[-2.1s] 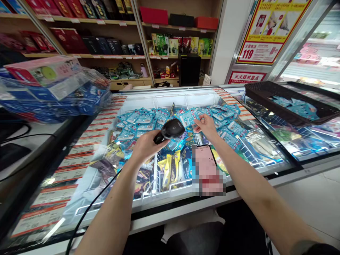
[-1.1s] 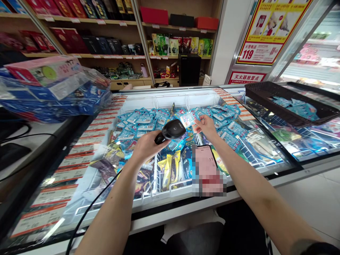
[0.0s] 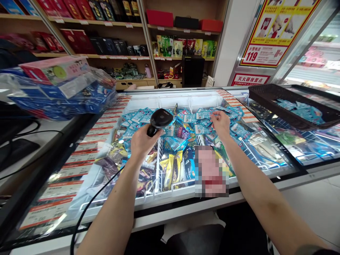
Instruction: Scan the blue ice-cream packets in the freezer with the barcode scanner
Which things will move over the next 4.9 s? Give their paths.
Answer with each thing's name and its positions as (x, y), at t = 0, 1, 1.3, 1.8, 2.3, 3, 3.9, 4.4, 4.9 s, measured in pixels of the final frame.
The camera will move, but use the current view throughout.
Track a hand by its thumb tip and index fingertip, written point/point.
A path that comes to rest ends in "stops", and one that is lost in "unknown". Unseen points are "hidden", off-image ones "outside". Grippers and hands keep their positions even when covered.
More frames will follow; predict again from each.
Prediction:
black barcode scanner: (159, 120) (159, 121) (160, 121) (162, 121) (173, 128) (178, 130) (164, 116) (155, 114) (146, 113)
blue ice-cream packet: hidden (175, 132) (177, 130) (190, 120) (196, 116) (196, 117) (203, 115) hidden hidden
left hand: (162, 131)/(155, 131) (161, 131)/(156, 130) (162, 132)/(156, 131) (164, 133)/(158, 132) (172, 138)/(167, 137) (177, 139)/(171, 138) (165, 129)/(160, 127) unknown
right hand: (211, 114)/(212, 113) (182, 134)/(183, 135) (178, 135)/(179, 125) (189, 119)/(195, 120) (199, 117)/(203, 115) (198, 118)/(203, 118) (209, 115)/(212, 112) (181, 125)/(181, 128) (155, 122)/(167, 128)

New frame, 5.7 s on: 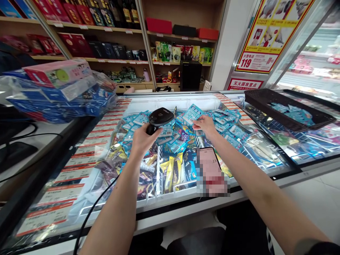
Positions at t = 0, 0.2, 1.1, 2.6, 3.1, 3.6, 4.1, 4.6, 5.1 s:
black barcode scanner: (159, 118) (168, 122) (181, 129) (156, 118) (155, 118) (156, 118) (156, 118) (173, 125) (176, 127)
blue ice-cream packet: (193, 118) (200, 117) (200, 117) hidden hidden hidden hidden hidden hidden
blue ice-cream packet: hidden hidden hidden (166, 129) (166, 129) (168, 129) (175, 126) (199, 118) (198, 117)
left hand: (162, 130)/(157, 130) (170, 134)/(165, 133) (180, 140)/(174, 140) (159, 129)/(155, 130) (159, 128)/(154, 132) (159, 129)/(155, 131) (160, 129)/(155, 131) (175, 136)/(169, 135) (177, 138)/(170, 138)

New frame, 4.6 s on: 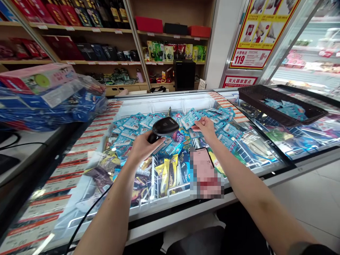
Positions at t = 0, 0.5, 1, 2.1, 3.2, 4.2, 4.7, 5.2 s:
black barcode scanner: (164, 128) (167, 130) (160, 125) (133, 121) (148, 123) (166, 131) (165, 130) (155, 124)
blue ice-cream packet: (190, 119) (190, 118) (198, 115) hidden hidden hidden hidden hidden
blue ice-cream packet: hidden hidden hidden (156, 124) (183, 122) (189, 119) (200, 117) (209, 115)
left hand: (165, 140)/(160, 139) (168, 141)/(161, 142) (162, 137)/(156, 137) (138, 132)/(135, 135) (151, 134)/(148, 137) (167, 143)/(160, 143) (167, 141)/(161, 141) (158, 135)/(152, 137)
right hand: (194, 121)/(200, 122) (195, 120)/(200, 122) (202, 116)/(207, 118) (172, 130)/(173, 130) (185, 124)/(190, 126) (190, 124)/(195, 123) (203, 117)/(207, 117) (213, 116)/(218, 111)

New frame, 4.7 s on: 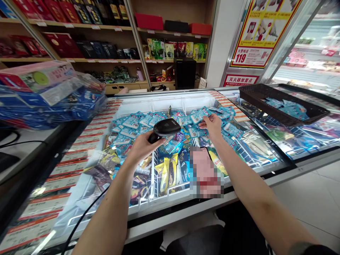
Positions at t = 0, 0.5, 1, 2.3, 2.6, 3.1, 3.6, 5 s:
black barcode scanner: (165, 129) (154, 123) (149, 121) (148, 120) (158, 125) (164, 129) (164, 129) (138, 119)
blue ice-cream packet: (200, 115) (209, 114) hidden hidden hidden hidden hidden hidden
blue ice-cream packet: hidden hidden (170, 126) (184, 124) (186, 118) (187, 116) (187, 115) (203, 114)
left hand: (166, 140)/(160, 140) (157, 134)/(151, 136) (152, 133)/(147, 135) (151, 133)/(146, 135) (160, 137)/(154, 138) (164, 140)/(159, 141) (164, 140)/(159, 140) (144, 132)/(140, 133)
right hand: (203, 115)/(207, 116) (213, 115)/(218, 110) (182, 132)/(173, 128) (186, 120)/(190, 119) (189, 117)/(194, 117) (191, 115)/(196, 116) (192, 114)/(196, 115) (207, 116)/(208, 112)

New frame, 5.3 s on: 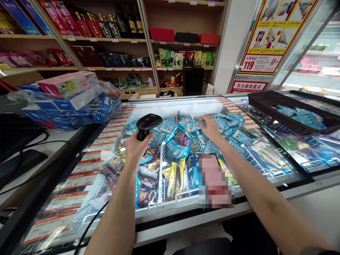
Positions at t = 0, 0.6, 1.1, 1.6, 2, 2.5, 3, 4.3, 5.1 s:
black barcode scanner: (148, 124) (139, 125) (142, 127) (148, 126) (162, 129) (178, 136) (181, 137) (156, 127) (164, 129)
blue ice-cream packet: hidden (163, 127) (166, 130) (181, 139) (192, 132) (203, 129) (202, 129) hidden hidden
blue ice-cream packet: hidden hidden hidden hidden hidden hidden hidden (176, 132) (191, 125)
left hand: (153, 135)/(149, 137) (145, 135)/(142, 139) (148, 135)/(144, 140) (152, 136)/(148, 142) (165, 140)/(159, 142) (178, 147)/(172, 145) (180, 148)/(174, 147) (159, 137)/(154, 140) (165, 139)/(160, 141)
right hand: (200, 122)/(199, 119) (162, 121)/(166, 114) (161, 135)/(163, 125) (176, 148)/(183, 138) (195, 127)/(198, 126) (209, 125)/(211, 124) (208, 125)/(211, 124) (175, 136)/(177, 133) (197, 125)/(202, 125)

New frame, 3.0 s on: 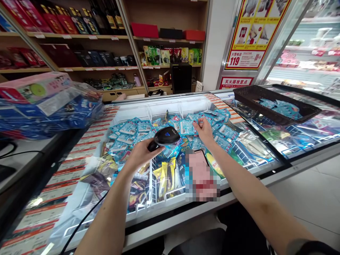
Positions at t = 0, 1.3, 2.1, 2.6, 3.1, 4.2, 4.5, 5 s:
black barcode scanner: (165, 137) (138, 128) (146, 130) (161, 135) (161, 136) (143, 127) (137, 127) (128, 128)
blue ice-cream packet: hidden (161, 133) (176, 124) (183, 124) (184, 124) (193, 120) hidden hidden
left hand: (164, 148)/(159, 148) (142, 139)/(137, 142) (148, 141)/(143, 143) (161, 146)/(155, 147) (161, 146)/(156, 147) (146, 138)/(142, 140) (141, 138)/(137, 141) (134, 137)/(130, 144)
right hand: (193, 123)/(196, 122) (161, 137)/(163, 133) (182, 123)/(187, 124) (190, 125)/(195, 125) (190, 125)/(195, 126) (193, 126)/(193, 126) (184, 126)/(183, 126) (161, 130)/(164, 122)

